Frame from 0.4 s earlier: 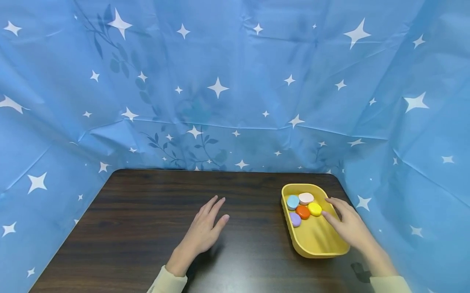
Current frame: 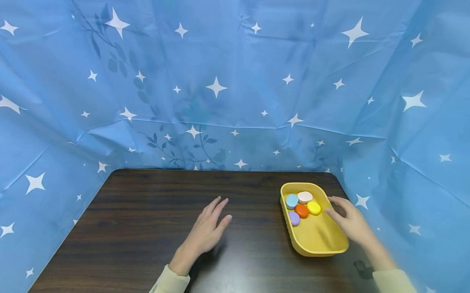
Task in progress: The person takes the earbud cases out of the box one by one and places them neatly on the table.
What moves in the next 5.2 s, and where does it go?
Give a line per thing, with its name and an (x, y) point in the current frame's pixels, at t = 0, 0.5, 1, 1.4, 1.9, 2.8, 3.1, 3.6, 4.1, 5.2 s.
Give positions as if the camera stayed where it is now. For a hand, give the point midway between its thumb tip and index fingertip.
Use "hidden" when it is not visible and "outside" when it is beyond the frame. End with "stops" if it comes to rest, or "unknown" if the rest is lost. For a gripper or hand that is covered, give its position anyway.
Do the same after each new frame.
right hand: (331, 204) (335, 208) (335, 209) (336, 210) stops

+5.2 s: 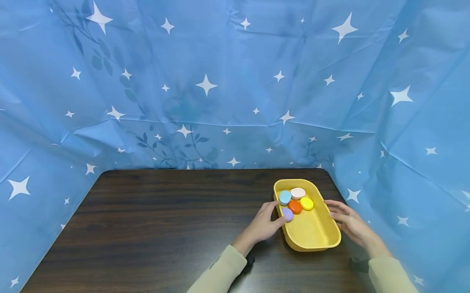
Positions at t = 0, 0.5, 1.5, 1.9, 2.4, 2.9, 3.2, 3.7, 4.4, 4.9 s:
yellow plastic box: (307, 215) (307, 215) (307, 215) (305, 215) (302, 215) (297, 216) (295, 216) (292, 216) (288, 216) (284, 216)
orange earbud case: (295, 207) (295, 207) (295, 207) (294, 208) (291, 208) (287, 208) (285, 208) (282, 208) (279, 208) (275, 208)
left hand: (288, 210) (291, 210) (289, 211) (287, 211) (283, 211) (278, 212) (276, 211) (272, 211) (269, 211) (265, 210)
right hand: (331, 208) (331, 207) (331, 208) (328, 208) (325, 208) (321, 210) (320, 211) (316, 210) (313, 211) (309, 210)

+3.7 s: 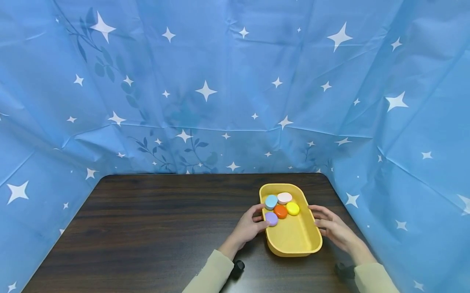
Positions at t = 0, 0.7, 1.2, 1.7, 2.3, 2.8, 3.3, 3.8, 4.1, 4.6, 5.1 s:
yellow plastic box: (291, 220) (287, 220) (283, 220) (279, 219) (276, 219) (273, 220) (269, 219) (266, 219) (264, 220) (261, 219) (258, 220)
orange earbud case: (281, 212) (278, 212) (274, 212) (271, 211) (267, 211) (265, 212) (262, 211) (259, 211) (257, 211) (254, 211) (252, 211)
left hand: (271, 215) (268, 214) (264, 214) (260, 214) (256, 214) (253, 215) (250, 214) (246, 214) (244, 214) (241, 214) (238, 214)
right hand: (315, 214) (312, 214) (308, 214) (304, 214) (300, 214) (297, 214) (294, 214) (290, 213) (288, 213) (285, 213) (282, 213)

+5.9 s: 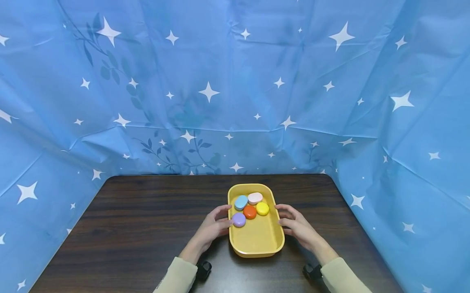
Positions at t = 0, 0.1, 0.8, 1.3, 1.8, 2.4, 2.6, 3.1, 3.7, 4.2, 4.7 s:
yellow plastic box: (256, 221) (255, 220) (251, 221) (248, 221) (245, 222) (240, 223) (238, 223) (235, 223) (228, 224) (223, 224) (218, 224)
orange earbud case: (250, 212) (249, 212) (246, 212) (243, 212) (240, 214) (237, 214) (234, 214) (232, 214) (227, 215) (223, 215) (218, 215)
left hand: (236, 215) (235, 215) (231, 215) (227, 215) (224, 216) (220, 217) (218, 217) (215, 216) (209, 216) (204, 217) (200, 217)
right hand: (280, 214) (280, 214) (276, 215) (273, 215) (270, 215) (266, 216) (264, 217) (260, 217) (255, 217) (250, 218) (245, 218)

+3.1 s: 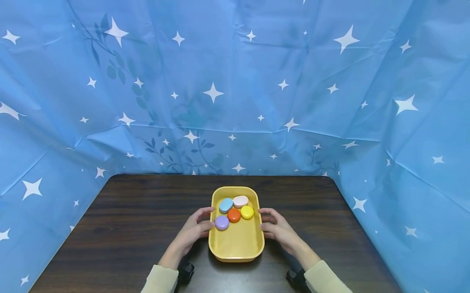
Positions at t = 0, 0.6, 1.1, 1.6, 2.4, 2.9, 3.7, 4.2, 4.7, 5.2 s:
yellow plastic box: (236, 224) (230, 224) (225, 224) (220, 224) (214, 224) stops
orange earbud case: (234, 215) (229, 215) (225, 215) (220, 215) (215, 216) stops
left hand: (217, 217) (211, 216) (207, 217) (202, 217) (196, 217) stops
right hand: (262, 218) (257, 218) (252, 218) (247, 219) (241, 218) (239, 218) (238, 219) (238, 218) (239, 214) (236, 212)

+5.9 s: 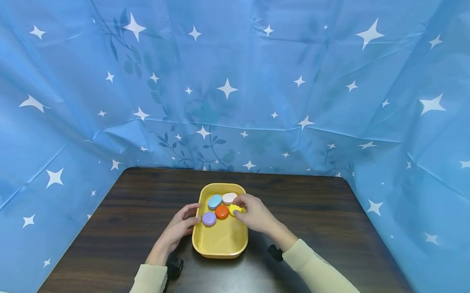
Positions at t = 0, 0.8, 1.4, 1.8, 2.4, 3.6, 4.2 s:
orange earbud case: (222, 212) (222, 212) (222, 212) (222, 212) (220, 213) (220, 217) (220, 221)
right hand: (236, 209) (228, 211) (225, 211) (222, 214) (220, 216) (220, 221) (221, 227)

